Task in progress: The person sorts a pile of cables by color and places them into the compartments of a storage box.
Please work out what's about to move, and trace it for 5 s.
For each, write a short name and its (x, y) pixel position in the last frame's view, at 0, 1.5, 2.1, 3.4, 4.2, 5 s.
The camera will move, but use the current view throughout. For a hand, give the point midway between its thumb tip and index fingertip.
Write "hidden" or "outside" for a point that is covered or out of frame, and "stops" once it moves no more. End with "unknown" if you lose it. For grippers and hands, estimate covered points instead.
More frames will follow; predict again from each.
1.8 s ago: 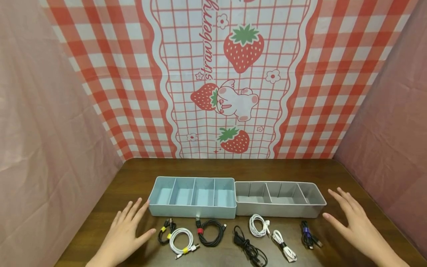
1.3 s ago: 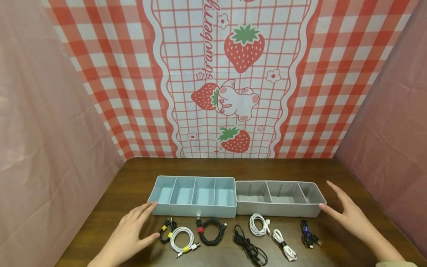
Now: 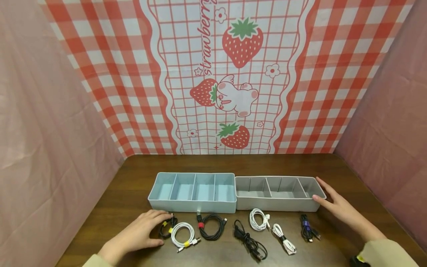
black cable with yellow ties: (167, 226) (168, 220) (162, 218) (157, 198) (158, 181) (162, 182)
left hand: (173, 227) (169, 226) (166, 217) (158, 189) (157, 174) (164, 175)

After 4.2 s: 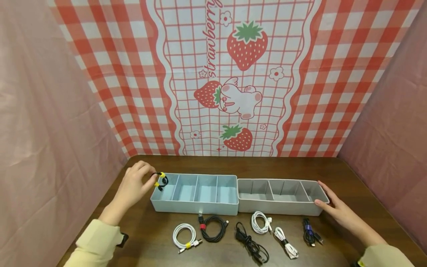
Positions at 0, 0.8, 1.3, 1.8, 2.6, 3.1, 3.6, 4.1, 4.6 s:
left hand: (160, 174) (166, 176) (170, 179) (170, 180) (169, 177) (174, 178) (182, 184) (192, 197) (208, 214)

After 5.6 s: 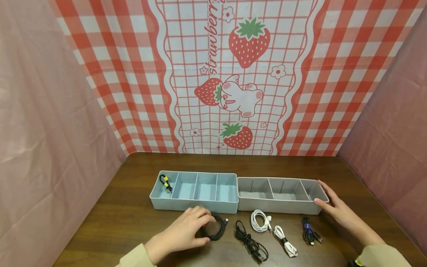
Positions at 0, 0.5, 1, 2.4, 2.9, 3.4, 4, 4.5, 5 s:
coiled black cable with red tie: (214, 227) (214, 227) (214, 227) (212, 227) (212, 225) (212, 225) (210, 221) (210, 219) (204, 213)
left hand: (217, 229) (214, 234) (212, 237) (212, 231) (213, 224) (214, 221) (212, 218) (211, 216) (207, 209)

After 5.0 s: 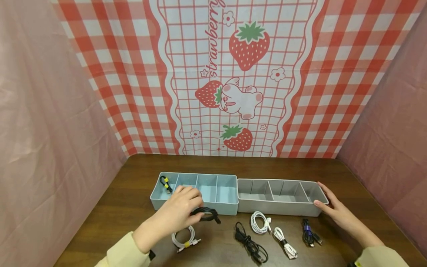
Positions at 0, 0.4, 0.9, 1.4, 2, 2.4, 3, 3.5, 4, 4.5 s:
coiled black cable with red tie: (204, 214) (200, 208) (195, 196) (191, 189) (187, 179) (188, 175) (185, 174) (183, 176) (184, 179) (184, 182)
left hand: (207, 210) (202, 203) (197, 192) (192, 184) (188, 174) (189, 171) (186, 170) (185, 172) (186, 175) (187, 178)

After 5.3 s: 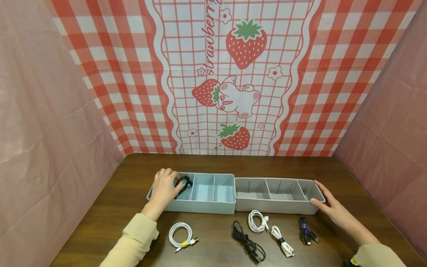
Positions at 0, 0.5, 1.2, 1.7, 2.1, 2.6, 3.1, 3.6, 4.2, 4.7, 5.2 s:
left hand: (185, 181) (185, 182) (184, 183) (183, 183) (187, 184) (198, 190) (212, 205) (228, 221) (242, 228) (244, 229) (245, 233)

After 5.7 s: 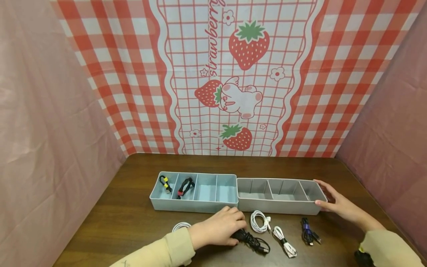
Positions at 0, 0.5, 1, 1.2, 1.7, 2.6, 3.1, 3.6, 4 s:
bundled plain black cable: (251, 240) (251, 238) (250, 240) (250, 240) (247, 241) (244, 238) (242, 237) (240, 236) (237, 232)
left hand: (246, 235) (245, 236) (244, 238) (244, 239) (243, 238) (243, 237) (241, 235) (240, 233) (237, 231)

